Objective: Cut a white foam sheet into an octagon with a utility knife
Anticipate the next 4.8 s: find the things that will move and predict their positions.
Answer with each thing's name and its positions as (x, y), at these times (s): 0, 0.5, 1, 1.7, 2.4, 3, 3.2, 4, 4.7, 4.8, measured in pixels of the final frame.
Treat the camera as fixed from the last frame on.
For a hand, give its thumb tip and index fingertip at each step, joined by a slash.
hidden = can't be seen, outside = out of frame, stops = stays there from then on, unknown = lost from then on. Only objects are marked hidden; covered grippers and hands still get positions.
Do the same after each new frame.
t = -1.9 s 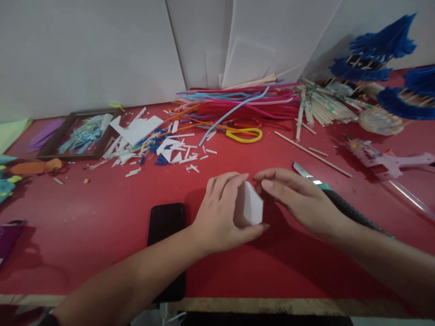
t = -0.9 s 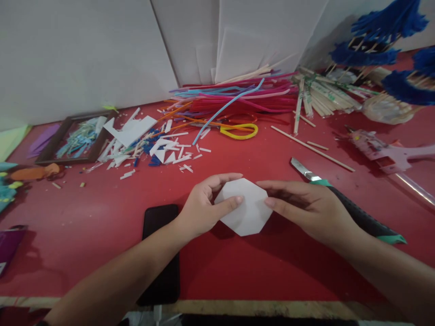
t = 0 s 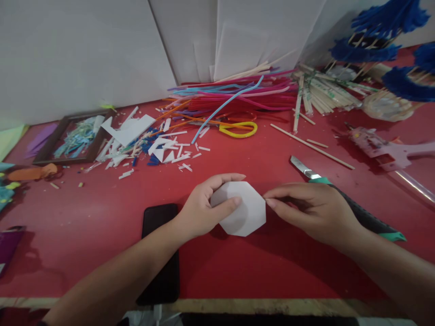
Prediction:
white foam octagon: (240, 208) (241, 211) (241, 205) (245, 194) (255, 181) (257, 173) (255, 172) (250, 174) (245, 193) (246, 191)
left hand: (243, 200)/(244, 180) (245, 202)/(245, 184) (243, 198)/(232, 181) (230, 181)/(233, 170) (251, 200)/(232, 160) (248, 200)/(231, 155) (245, 195)/(227, 154) (228, 177)/(228, 160) (233, 176)/(237, 171) (236, 178)/(237, 170)
right hand: (268, 199)/(261, 207) (269, 201)/(265, 211) (283, 195)/(283, 204) (238, 154)/(233, 135) (279, 174)/(278, 167) (274, 191)/(269, 150) (272, 190)/(269, 154) unknown

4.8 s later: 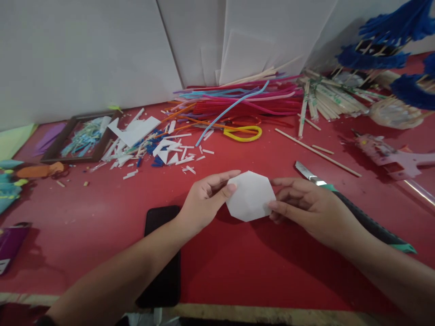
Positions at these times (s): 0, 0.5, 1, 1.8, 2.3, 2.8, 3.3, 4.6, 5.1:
white foam octagon: (250, 196) (245, 209) (250, 220) (245, 208) (246, 211) (249, 215) (247, 213) (251, 203) (248, 205)
green and black utility knife: (351, 206) (351, 206) (348, 228) (320, 256) (319, 257) (357, 269) (342, 248) (344, 247) (332, 185)
left hand: (241, 182)/(242, 174) (247, 200)/(242, 185) (270, 246)/(257, 200) (249, 235)/(263, 220) (247, 237)/(261, 221) (267, 257)/(256, 192) (260, 257)/(241, 185) (251, 225)/(249, 178) (262, 240)/(240, 179)
right hand: (265, 200)/(264, 187) (271, 201)/(270, 196) (314, 202)/(303, 189) (288, 220)/(262, 206) (288, 224)/(256, 212) (322, 237)/(295, 221) (316, 216)/(300, 210) (318, 209)/(304, 206) (315, 182)/(302, 178)

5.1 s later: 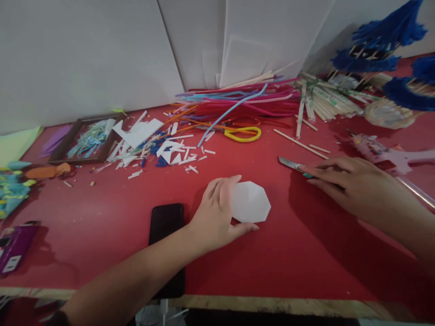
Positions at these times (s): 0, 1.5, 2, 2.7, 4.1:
white foam octagon: (249, 202) (262, 186) (264, 191) (266, 190) (258, 183)
green and black utility knife: (328, 182) (337, 182) stops
left hand: (262, 235)/(241, 177) (261, 219)/(241, 159) (261, 225)/(245, 166) (263, 226)/(244, 160) (231, 182)/(233, 167)
right hand: (311, 179)/(300, 176) (276, 199)/(264, 163) (279, 203)/(265, 166) (282, 203)/(269, 167) (282, 196)/(283, 195)

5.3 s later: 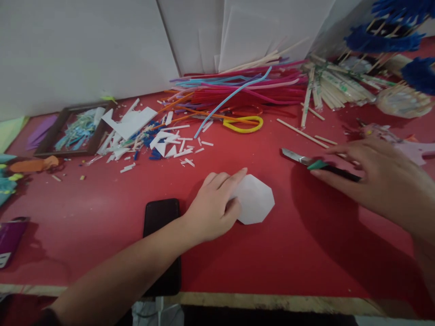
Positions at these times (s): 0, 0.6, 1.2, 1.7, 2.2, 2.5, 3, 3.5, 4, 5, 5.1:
green and black utility knife: (336, 172) (321, 222) (304, 243) (304, 244) (304, 245) (305, 246) (306, 246) (306, 245) (311, 246) (304, 244) (301, 238)
left hand: (233, 197)/(247, 171) (245, 225)/(256, 201) (252, 229)/(265, 209) (256, 230)/(261, 209) (256, 229)/(261, 210) stops
right hand: (315, 166)/(320, 161) (306, 204)/(292, 198) (292, 229)/(272, 204) (292, 229)/(268, 206) (292, 227)/(267, 205) (293, 227)/(269, 205) (291, 228)/(269, 205) (294, 226)/(268, 204) (296, 226)/(268, 203) (292, 226)/(264, 203) (291, 225)/(264, 201)

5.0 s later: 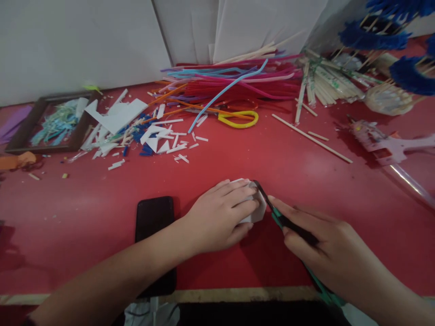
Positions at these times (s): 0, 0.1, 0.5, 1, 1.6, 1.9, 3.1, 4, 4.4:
green and black utility knife: (297, 238) (294, 233) (298, 237) (306, 249) (333, 261) (336, 180) (291, 151) stops
left hand: (249, 222)/(256, 207) (249, 222)/(256, 206) (249, 223)/(256, 207) (250, 224)/(256, 206) (251, 223)/(259, 204) (262, 236)/(255, 178) (255, 227)/(256, 187) (260, 238)/(256, 188) (259, 229)/(255, 183)
right hand: (285, 221)/(259, 199) (284, 220)/(258, 197) (287, 221)/(259, 201) (292, 228)/(260, 207) (310, 240)/(285, 212) (329, 179)/(312, 171) (267, 149)/(271, 162) (242, 128)/(230, 126) (310, 133)/(273, 148)

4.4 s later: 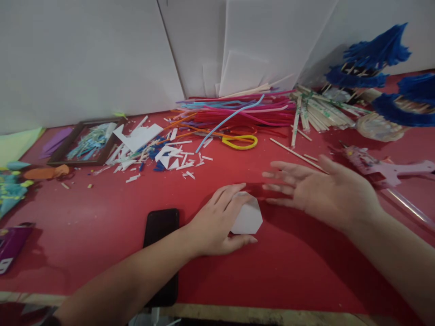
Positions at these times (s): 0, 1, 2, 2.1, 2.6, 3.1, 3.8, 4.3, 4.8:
green and black utility knife: (287, 172) (287, 172) (287, 172) (287, 172) (287, 172) (287, 172) (315, 235) (303, 241) (298, 244)
left hand: (260, 245)/(256, 200) (243, 218)/(241, 225) (241, 212)/(239, 217) (240, 211)/(239, 215) (238, 209)/(237, 212) (251, 255)/(238, 185) (267, 264)/(261, 211) (263, 260)/(257, 217) (255, 246)/(258, 215)
right hand: (303, 157)/(271, 169) (306, 149)/(277, 166) (299, 175)/(304, 175) (302, 176)/(309, 179) (307, 182)/(317, 184) (300, 177)/(300, 178) (312, 239)/(287, 206) (295, 238)/(272, 211) (295, 238)/(268, 215)

